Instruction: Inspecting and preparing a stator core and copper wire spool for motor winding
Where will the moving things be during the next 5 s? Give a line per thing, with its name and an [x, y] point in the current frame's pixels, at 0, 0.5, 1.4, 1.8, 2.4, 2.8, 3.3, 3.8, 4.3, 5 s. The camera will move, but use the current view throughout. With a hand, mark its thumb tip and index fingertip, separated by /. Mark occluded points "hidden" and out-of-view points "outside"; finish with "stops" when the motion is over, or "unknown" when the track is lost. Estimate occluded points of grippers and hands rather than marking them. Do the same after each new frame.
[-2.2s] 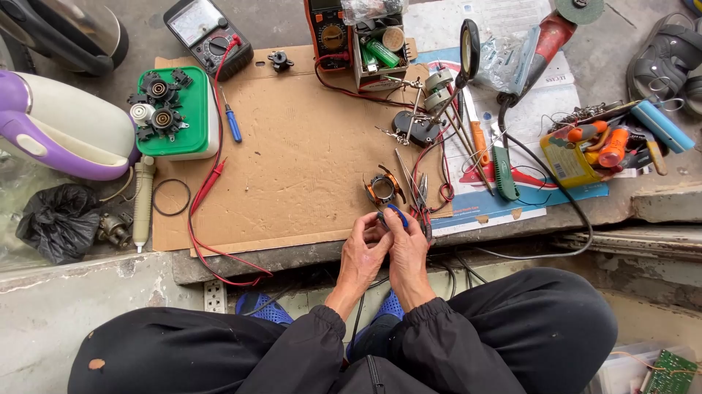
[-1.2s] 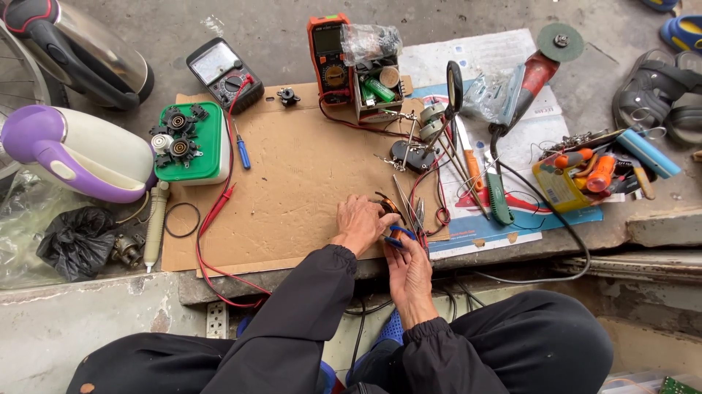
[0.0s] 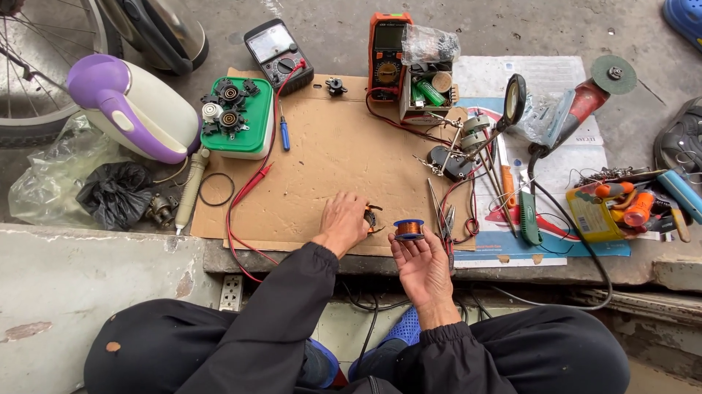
motor stator core with copper windings: [370, 218] [363, 218] [355, 233] [372, 230] [372, 227] [368, 216] [351, 234] [355, 227] stops
blue spool of copper wire: [409, 230] [421, 218] [403, 218] [432, 188] [429, 196] [436, 159] [397, 196] [384, 187] [381, 163] [372, 150]
left hand: [360, 221]/[365, 205] [346, 217]/[363, 196] [360, 224]/[356, 221] [362, 219]/[362, 221] [365, 224]/[360, 206] [356, 206]/[366, 197] [337, 242]/[349, 224] [374, 216]/[384, 149] [374, 182]/[379, 132] [363, 135]/[366, 140]
right hand: [426, 228]/[413, 227] [444, 212]/[423, 214] [429, 210]/[403, 215] [466, 178]/[433, 183] [460, 182]/[431, 191] [473, 150]/[440, 151] [432, 169]/[398, 189] [404, 144]/[384, 174] [404, 131]/[387, 162] [368, 178]/[385, 121]

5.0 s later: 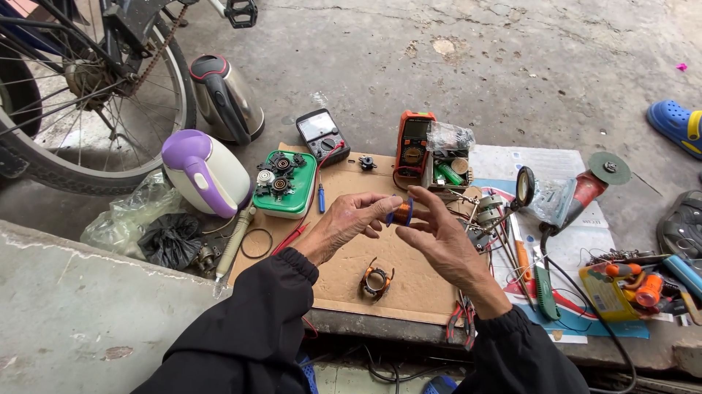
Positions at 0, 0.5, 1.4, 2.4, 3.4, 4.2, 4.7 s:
motor stator core with copper windings: [375, 281] [375, 281] [375, 281] [375, 281] [371, 277] [386, 272] [366, 278]
blue spool of copper wire: [400, 212] [406, 222] [399, 235] [382, 242] [391, 256] [398, 263] [402, 264]
left hand: [395, 201]/[394, 204] [400, 234]/[401, 205] [394, 241]/[396, 226] [384, 229]/[381, 241] [382, 287]/[360, 261] [396, 280]/[390, 249] [386, 280]/[393, 264]
right hand: [396, 236]/[412, 189] [419, 211]/[407, 224] [405, 216]/[398, 252] [385, 246]/[395, 228] [398, 243]/[397, 260] [406, 252]/[399, 268] [391, 272]/[403, 253]

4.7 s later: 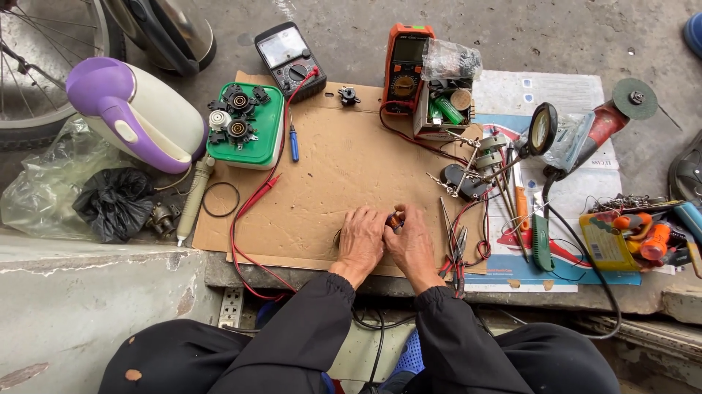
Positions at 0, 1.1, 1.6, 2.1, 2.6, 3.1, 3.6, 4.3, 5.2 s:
motor stator core with copper windings: [356, 235] [336, 245] [331, 236] [320, 233] [316, 238] [333, 229] [323, 227] [302, 231] [305, 236]
blue spool of copper wire: [396, 220] [401, 225] [404, 223] [410, 228] [413, 230] [422, 230] [429, 228] [431, 228] [435, 224]
left hand: [379, 236]/[387, 220] [340, 264]/[333, 224] [329, 250]/[333, 218] [326, 249]/[328, 207] [322, 254]/[317, 210] [333, 245]/[337, 207] [318, 243]/[326, 209] [294, 249]/[296, 217] [292, 240]/[308, 220]
right hand: [384, 229]/[397, 207] [393, 216]/[400, 212] [392, 221]/[397, 217] [405, 220]/[407, 218] [410, 224]/[412, 221] [418, 221]/[421, 219] [428, 220]/[432, 217] [429, 222]/[435, 220] [436, 219]/[442, 218]

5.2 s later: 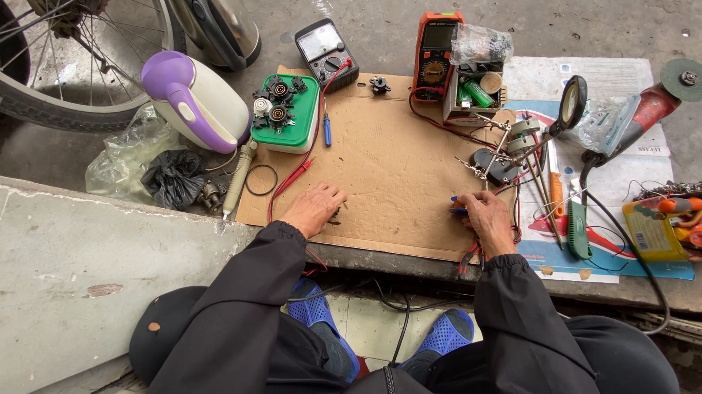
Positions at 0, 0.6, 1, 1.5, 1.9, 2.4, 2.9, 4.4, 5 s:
motor stator core with copper windings: [333, 213] [305, 198] [299, 204] [277, 222] stops
blue spool of copper wire: [460, 207] [457, 209] [456, 203] [432, 205] [418, 227] [411, 215] [406, 214] [408, 218] [394, 218]
left hand: [321, 219]/[337, 201] [300, 214]/[307, 184] [293, 216]/[293, 186] [427, 232]/[418, 184] [420, 226]/[428, 200] [408, 228]/[409, 206] [400, 225]/[402, 200] [405, 232]/[407, 207] [394, 229]/[395, 205]
right hand: [460, 201]/[467, 202] [458, 201]/[464, 202] [457, 193]/[460, 193] [446, 195]/[439, 194] [412, 213]/[421, 201] [427, 212]/[421, 207] [420, 216]/[406, 214] [423, 214]/[417, 213] [400, 210]/[402, 210]

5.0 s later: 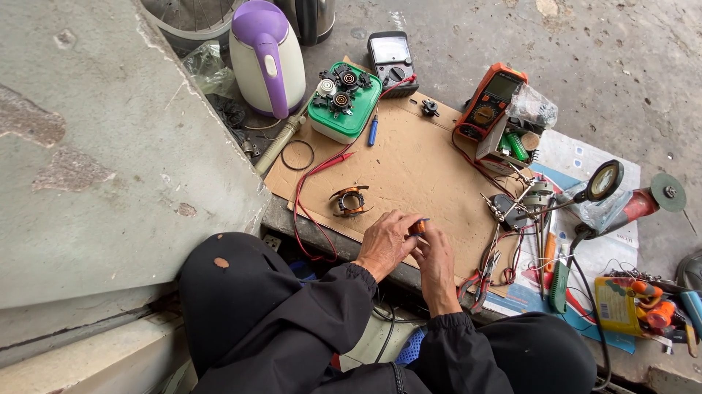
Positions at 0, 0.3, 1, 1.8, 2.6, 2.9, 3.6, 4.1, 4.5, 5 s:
motor stator core with copper windings: [350, 201] [350, 201] [350, 201] [360, 186] [398, 225] [404, 235] stops
blue spool of copper wire: [418, 228] [407, 218] [398, 207] [396, 205] [443, 226] [450, 227] [482, 224] [520, 214] [540, 210] [590, 198]
left hand: [415, 238]/[423, 216] [404, 229]/[406, 206] [404, 218]/[404, 197] [368, 220]/[349, 171] [393, 243]/[388, 200] [394, 251]/[400, 209] [389, 251]/[396, 211] [398, 254]/[403, 216] [389, 253]/[400, 216] [396, 247]/[409, 207]
right hand: [429, 222]/[424, 223] [419, 218]/[416, 217] [403, 205]/[403, 205] [394, 204]/[402, 205] [463, 227]/[445, 228] [473, 228]/[450, 231] [509, 227]/[477, 224] [551, 219]/[515, 216] [573, 212]/[533, 212] [630, 201]/[581, 199]

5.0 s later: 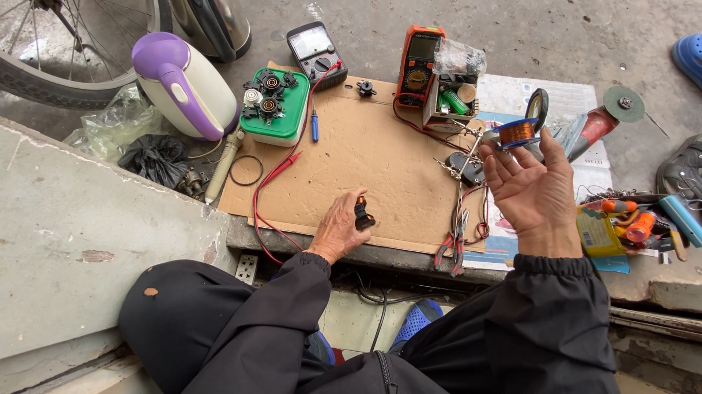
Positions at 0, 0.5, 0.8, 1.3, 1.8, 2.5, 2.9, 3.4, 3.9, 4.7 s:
motor stator core with copper windings: [362, 213] [350, 211] stops
blue spool of copper wire: [517, 134] [485, 137] [472, 137] [456, 141] [434, 138] [410, 148] [389, 158] [374, 167] [368, 178] [356, 180]
left hand: [365, 230]/[366, 189] [370, 227]/[352, 193] [454, 135]/[445, 106] [458, 132]/[457, 121] [433, 118]/[435, 112] [415, 132]/[415, 133] [393, 141]/[393, 143] [374, 151]/[374, 154] [368, 161]/[369, 170] [354, 159]/[349, 176]
right hand: [551, 126]/[512, 137] [516, 124]/[478, 142] [506, 119]/[466, 142] [494, 125]/[455, 146] [438, 147]/[445, 126] [419, 144]/[424, 135] [402, 146]/[391, 152] [383, 154]/[379, 155] [377, 160]/[375, 160] [358, 171]/[361, 165]

